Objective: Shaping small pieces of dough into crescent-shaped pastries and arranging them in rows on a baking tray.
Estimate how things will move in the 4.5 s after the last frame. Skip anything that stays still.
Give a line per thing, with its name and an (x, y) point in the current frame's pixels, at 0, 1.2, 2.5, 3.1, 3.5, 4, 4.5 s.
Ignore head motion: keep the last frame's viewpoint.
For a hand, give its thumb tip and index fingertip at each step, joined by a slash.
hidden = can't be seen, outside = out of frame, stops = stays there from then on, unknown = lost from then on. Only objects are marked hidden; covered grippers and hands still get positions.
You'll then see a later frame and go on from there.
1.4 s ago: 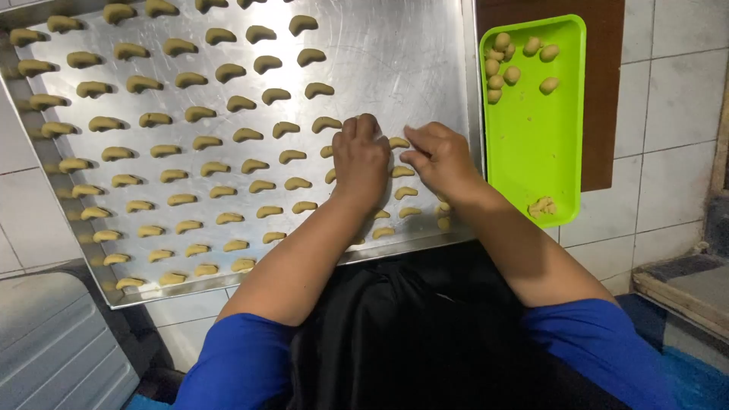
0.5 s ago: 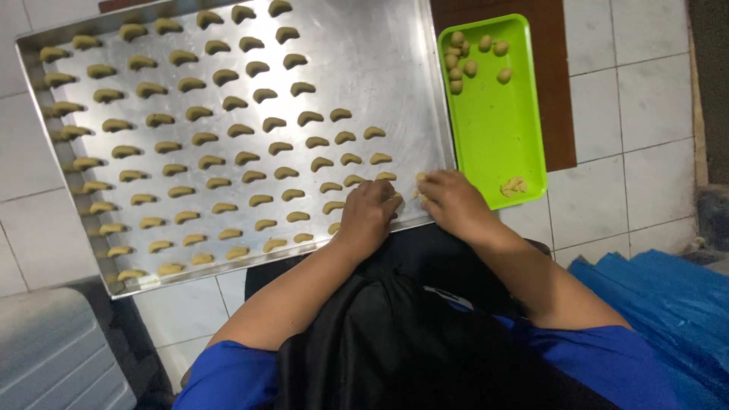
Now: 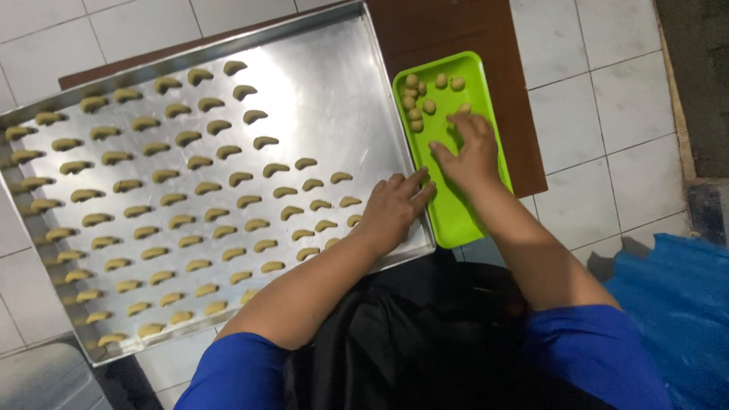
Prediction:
bunch of small dough balls: (426, 98) (425, 133) (392, 190) (383, 176) (386, 173) (399, 191) (399, 191)
left hand: (410, 211)/(431, 187) (418, 206)/(428, 196) (346, 246)/(358, 233) (338, 258)/(342, 245) (337, 255)/(339, 242) (339, 259)/(340, 244) (347, 252)/(346, 236)
right hand: (435, 144)/(448, 118) (421, 166)/(422, 104) (404, 223)/(402, 220) (369, 191)/(381, 197) (379, 205)/(388, 206) (388, 245)/(393, 246) (460, 180)/(456, 176)

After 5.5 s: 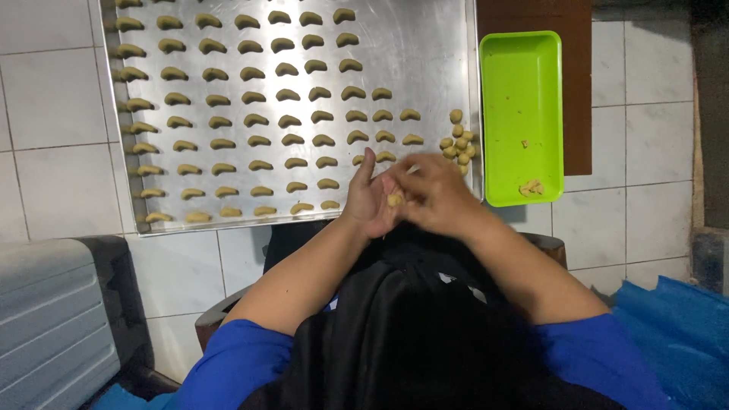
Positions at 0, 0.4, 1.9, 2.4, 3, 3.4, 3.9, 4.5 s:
left hand: (364, 147)/(422, 154) (366, 158)/(429, 155) (353, 181)/(421, 168) (348, 187)/(410, 169) (342, 184)/(409, 166) (348, 183)/(416, 168) (356, 176)/(435, 180) (345, 182)/(433, 180)
right hand: (388, 214)/(390, 178) (374, 201)/(401, 123) (358, 293)/(377, 208) (382, 211)/(432, 144) (358, 285)/(380, 195) (388, 220)/(399, 171) (363, 219)/(402, 155) (374, 226)/(413, 151)

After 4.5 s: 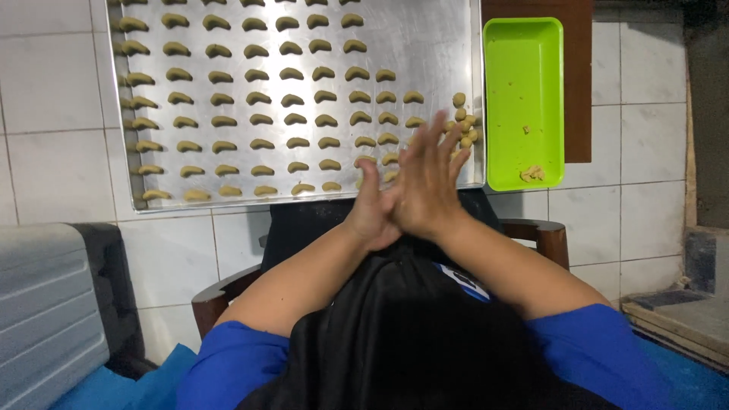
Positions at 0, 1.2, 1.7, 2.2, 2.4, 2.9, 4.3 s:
left hand: (349, 154)/(436, 157) (349, 254)/(379, 157) (351, 152)/(411, 142) (354, 158)/(434, 161) (342, 153)/(426, 154) (355, 157)/(433, 155) (348, 159)/(440, 169)
right hand: (376, 202)/(418, 127) (367, 230)/(399, 141) (365, 253)/(386, 168) (375, 202)/(417, 125) (370, 204)/(394, 129) (377, 196)/(415, 114) (374, 216)/(399, 145)

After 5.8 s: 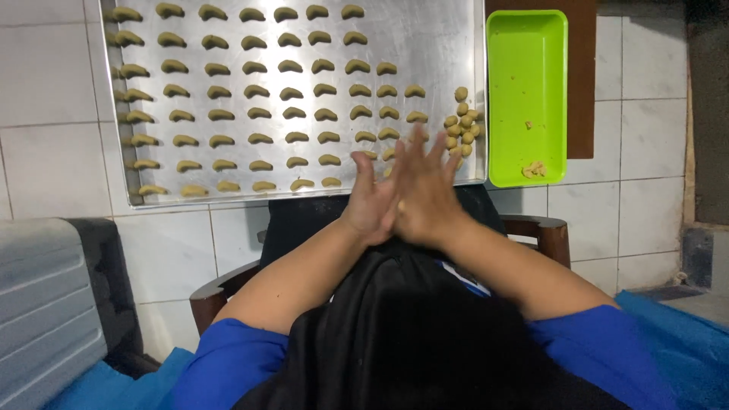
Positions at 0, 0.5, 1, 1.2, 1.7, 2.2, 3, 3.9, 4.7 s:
small piece of dough: (401, 205) (398, 207) (395, 209) hidden hidden hidden (390, 206) (411, 201) (423, 171)
left hand: (347, 155)/(414, 139) (347, 144)/(433, 147) (337, 145)/(421, 141) (352, 153)/(413, 140) (345, 147)/(411, 129) (355, 164)/(401, 138) (364, 227)/(406, 137) (402, 151)/(404, 129) (402, 171)/(400, 159)
right hand: (381, 209)/(399, 142) (370, 207)/(387, 135) (374, 208)/(392, 142) (354, 234)/(381, 147) (362, 240)/(388, 154) (388, 150)/(441, 102) (377, 189)/(422, 121) (406, 205)/(404, 191) (425, 172)/(424, 163)

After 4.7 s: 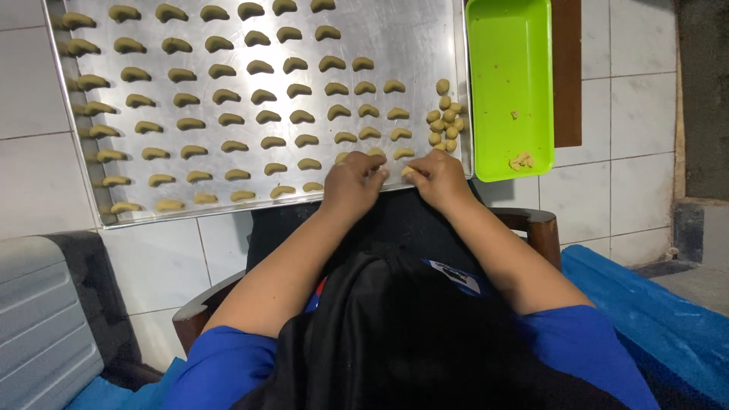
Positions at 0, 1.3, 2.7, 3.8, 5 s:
left hand: (386, 173)/(384, 160) (375, 168)/(372, 167) (372, 165)/(369, 149) (345, 142)/(410, 129) (361, 154)/(409, 148)
right hand: (410, 172)/(410, 163) (418, 172)/(413, 161) (436, 165)/(446, 150) (365, 204)/(386, 138) (351, 270)/(378, 162)

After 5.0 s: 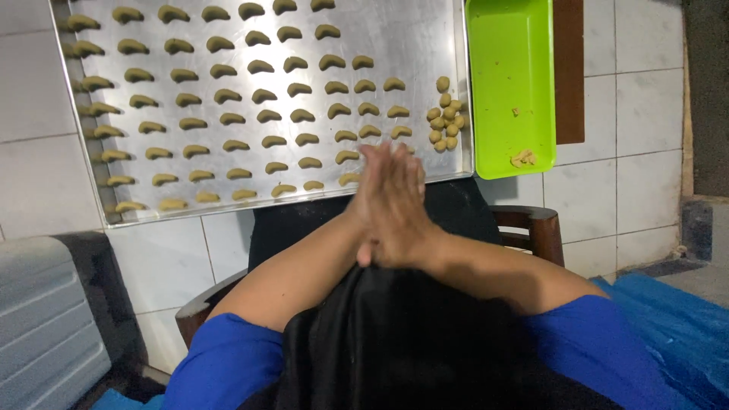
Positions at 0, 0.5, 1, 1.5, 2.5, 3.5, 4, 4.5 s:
left hand: (359, 153)/(407, 146) (342, 146)/(433, 158) (350, 156)/(421, 150) (352, 191)/(426, 165) (365, 193)/(449, 180) (381, 189)/(461, 194) (366, 184)/(448, 172) (360, 187)/(434, 167)
right hand: (349, 268)/(374, 160) (373, 177)/(414, 118) (359, 184)/(411, 120) (363, 308)/(382, 211) (371, 309)/(390, 206) (414, 183)/(451, 136) (372, 315)/(368, 237) (408, 182)/(434, 142)

